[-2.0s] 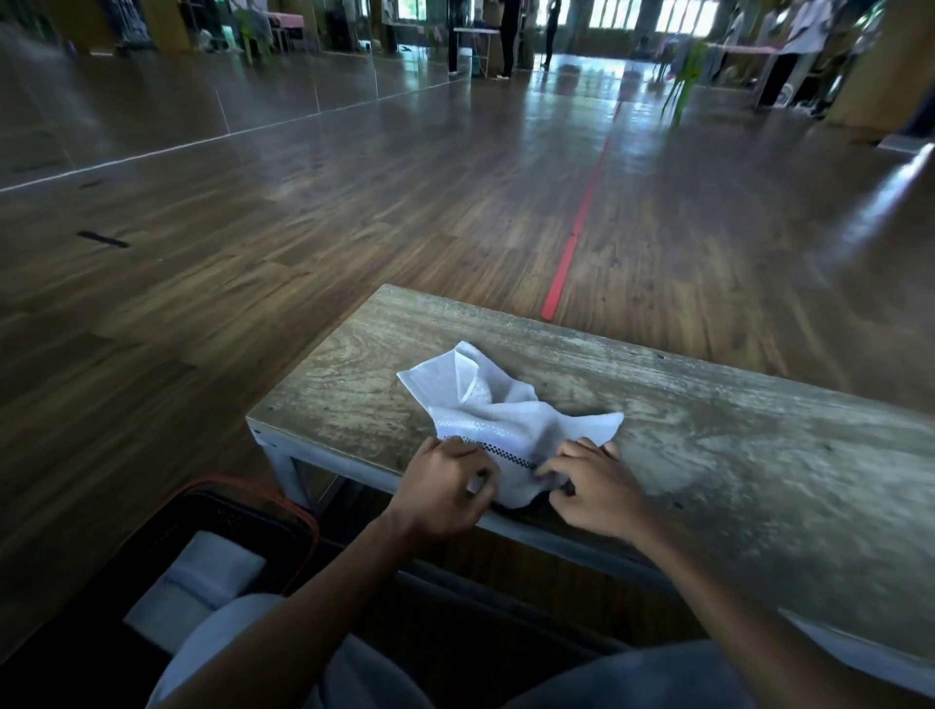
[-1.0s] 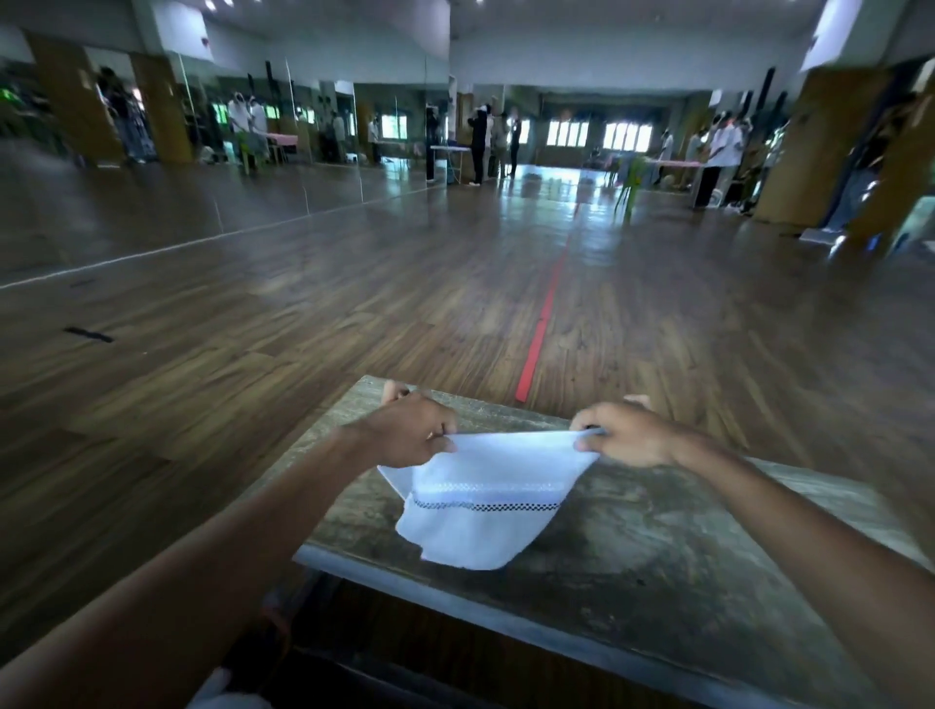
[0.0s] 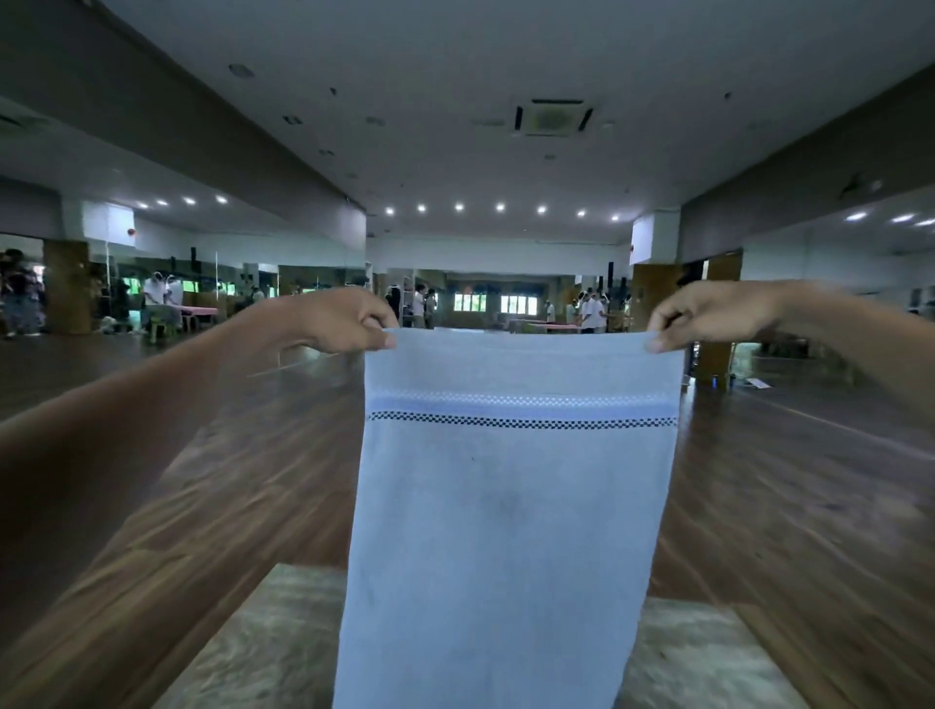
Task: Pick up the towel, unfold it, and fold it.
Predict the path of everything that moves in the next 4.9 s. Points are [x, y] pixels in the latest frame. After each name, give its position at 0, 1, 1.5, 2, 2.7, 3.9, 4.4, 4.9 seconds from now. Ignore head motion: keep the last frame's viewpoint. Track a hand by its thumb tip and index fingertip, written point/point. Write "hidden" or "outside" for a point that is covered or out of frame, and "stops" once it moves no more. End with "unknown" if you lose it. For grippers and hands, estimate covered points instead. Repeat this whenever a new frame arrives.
white towel with checkered stripe: [504, 548] [564, 542] [552, 577] [534, 507] [545, 634] outside stops
left hand: [395, 342]/[390, 351] [438, 321]/[441, 324] [433, 371]/[434, 373] [430, 292]/[435, 300] [411, 545]/[403, 535] [425, 694]/[426, 693] [425, 655]/[423, 660] [425, 653]/[425, 660]
right hand: [646, 349]/[652, 357] [711, 320]/[706, 324] [700, 385]/[694, 385] [666, 311]/[661, 311] [709, 558]/[706, 547] outside/[607, 708] [603, 673]/[596, 675] [592, 673]/[584, 658]

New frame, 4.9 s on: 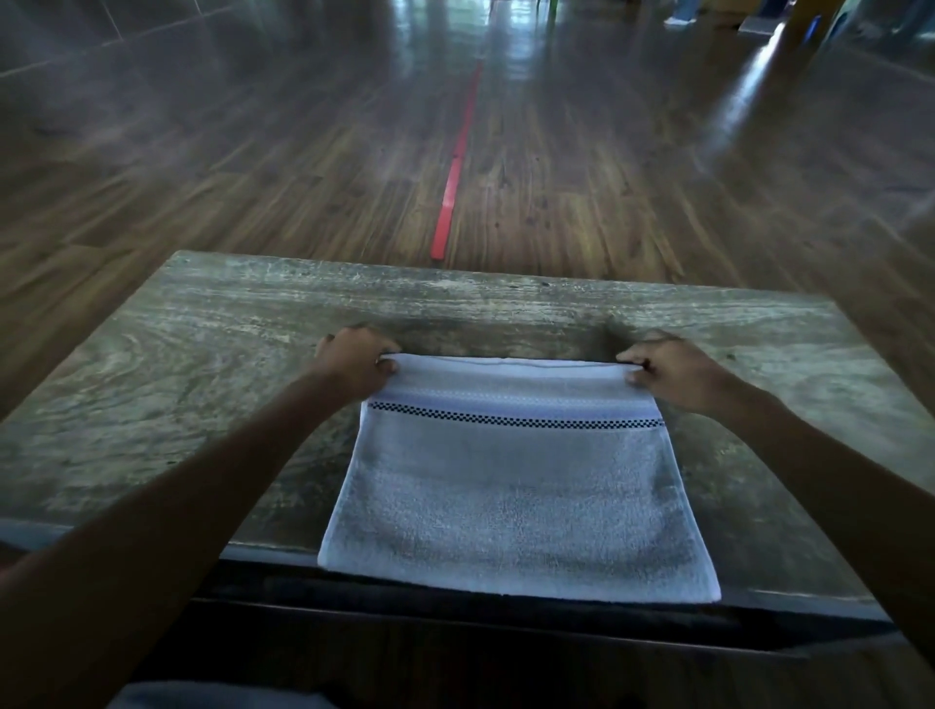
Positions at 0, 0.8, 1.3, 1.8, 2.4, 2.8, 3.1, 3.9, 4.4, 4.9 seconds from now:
white towel with checkered stripe: [516, 477] [551, 431] [594, 347] [622, 374] [585, 271] [535, 495] [526, 464] [523, 449] [564, 419] [557, 394]
left hand: [391, 358]/[394, 365] [324, 244]/[348, 222] [278, 167]/[305, 158] [278, 91]/[295, 71] [292, 151]/[318, 150] [351, 447]/[358, 444] [372, 378]/[381, 378] [395, 374]/[393, 379] [381, 346]/[389, 342] [360, 329]/[367, 323]
right hand: [629, 378]/[618, 359] [820, 287]/[824, 294] outside outside [927, 231]/[929, 216] [746, 493]/[737, 487] [683, 414]/[677, 414] [652, 408]/[640, 402] [769, 399]/[759, 385] [790, 415]/[777, 405]

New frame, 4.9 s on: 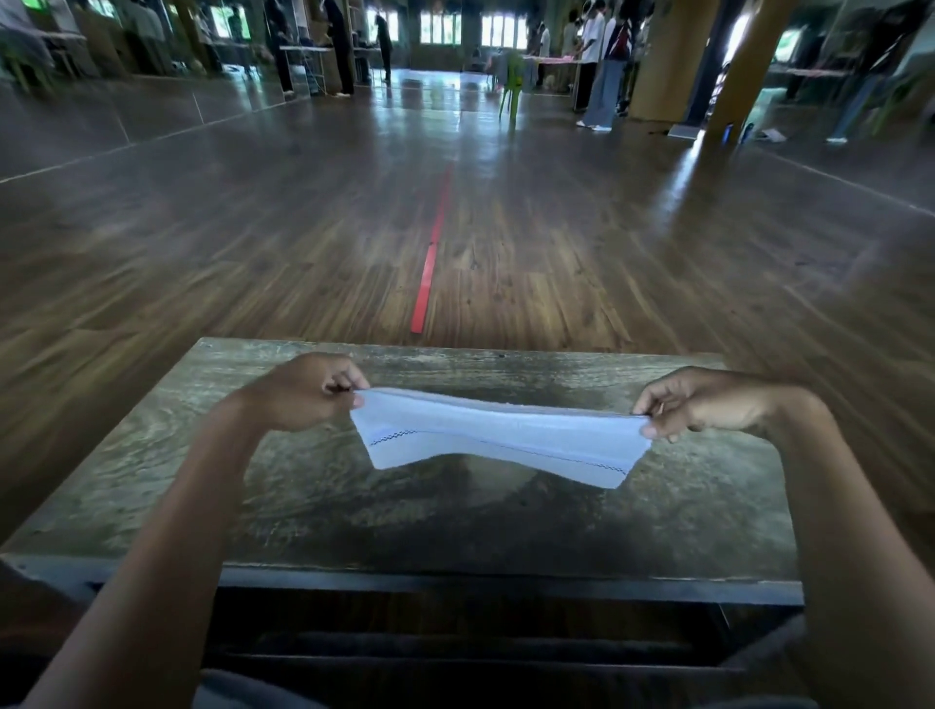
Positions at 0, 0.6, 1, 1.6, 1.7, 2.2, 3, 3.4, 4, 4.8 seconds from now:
white towel with checkered stripe: [497, 434] [501, 372] [495, 467] [495, 485] [495, 486] [489, 488] [487, 486] [449, 472] [453, 465] [472, 476]
left hand: [363, 396]/[368, 391] [368, 375]/[373, 366] [373, 502]/[377, 494] [480, 470]/[466, 438] [477, 484]/[460, 446] [402, 497]/[385, 458] [377, 486]/[361, 479] [346, 477]/[330, 504] [483, 466]/[470, 460] [463, 457]/[455, 430]
right hand: [645, 441]/[637, 435] [637, 382]/[630, 375] [626, 516]/[620, 511] [506, 476]/[516, 452] [502, 490]/[513, 452] [554, 494]/[570, 451] [399, 435]/[405, 428] [380, 391]/[374, 390] [465, 389]/[468, 399] [502, 463]/[500, 433]

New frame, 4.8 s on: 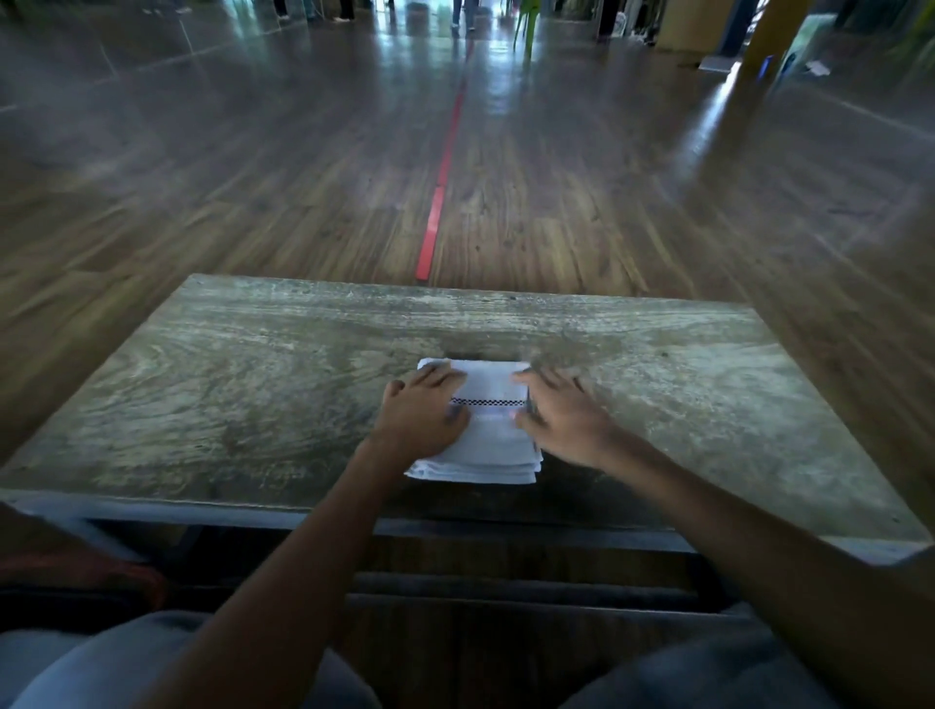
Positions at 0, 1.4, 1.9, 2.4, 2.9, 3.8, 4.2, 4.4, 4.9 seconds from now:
white towel with checkered stripe: [479, 421] [497, 435] stops
left hand: [469, 400]/[462, 372] [429, 430]/[422, 419] [462, 506]/[460, 486] [467, 504]/[469, 496] [460, 511]/[462, 499] [515, 451]/[500, 401] [518, 453]/[502, 401] [516, 453]/[502, 400] [503, 446]/[498, 403]
right hand: [512, 407]/[510, 377] [506, 409]/[516, 367] [470, 443]/[471, 405] [471, 443]/[467, 406] [474, 441]/[468, 407] [567, 466]/[562, 464] [546, 454]/[546, 458] [549, 449]/[549, 463] [551, 454]/[562, 484]

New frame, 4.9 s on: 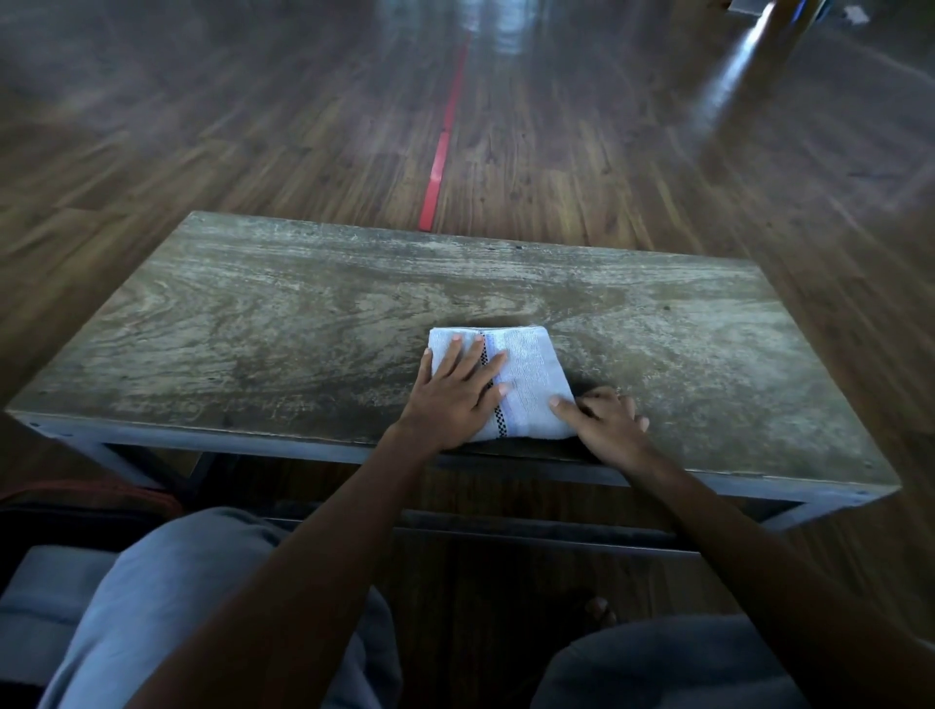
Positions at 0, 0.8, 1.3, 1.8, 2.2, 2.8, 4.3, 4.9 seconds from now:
white towel with checkered stripe: [497, 383] [494, 380] [496, 382] [504, 380] [508, 379] [503, 375] [519, 395] [395, 407]
left hand: [504, 387]/[501, 347] [475, 383]/[455, 337] [446, 352]/[431, 324] [448, 323]/[444, 325] [452, 322]/[453, 328] [519, 374]/[512, 351] [476, 372]/[453, 345] [320, 391]/[290, 342]
right hand: [550, 396]/[559, 425] [511, 364]/[531, 319] [548, 338]/[558, 322] [539, 322]/[543, 322] [540, 317]/[542, 322] [571, 359]/[574, 384] [573, 372]/[573, 343] [472, 374]/[457, 333]

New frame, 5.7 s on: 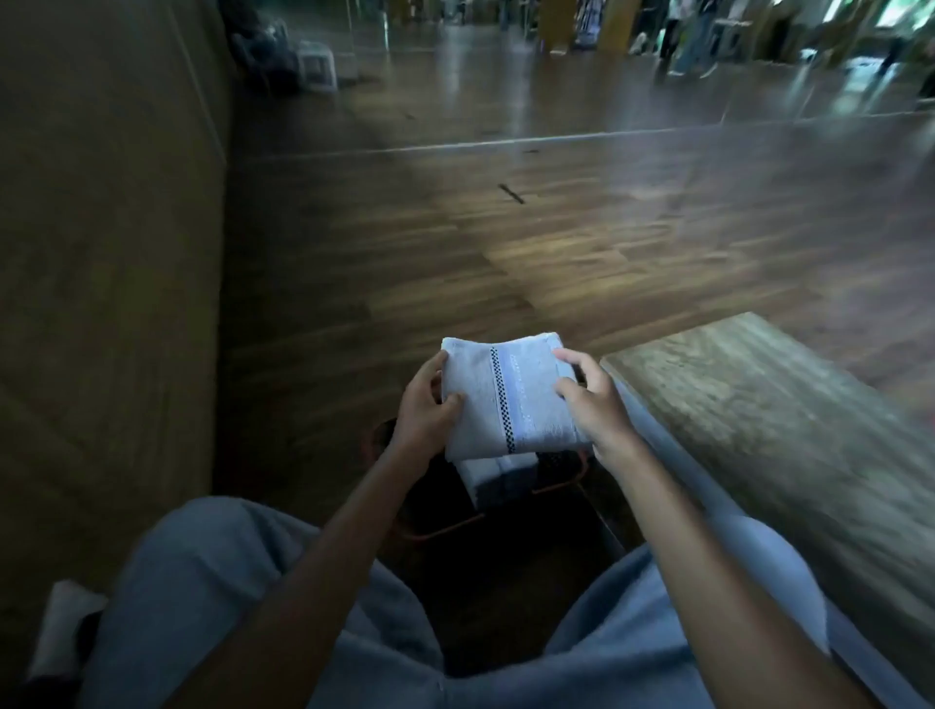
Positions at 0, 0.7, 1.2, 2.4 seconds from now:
white towel with checkered stripe: [510, 398] [494, 431] [494, 442] [497, 442]
left hand: [459, 394]/[443, 355] [466, 437]/[452, 421] [471, 448]/[455, 429] [465, 426]/[460, 421]
right hand: [560, 385]/[551, 353] [521, 420]/[507, 402] [520, 430]/[514, 416] [511, 408]/[507, 405]

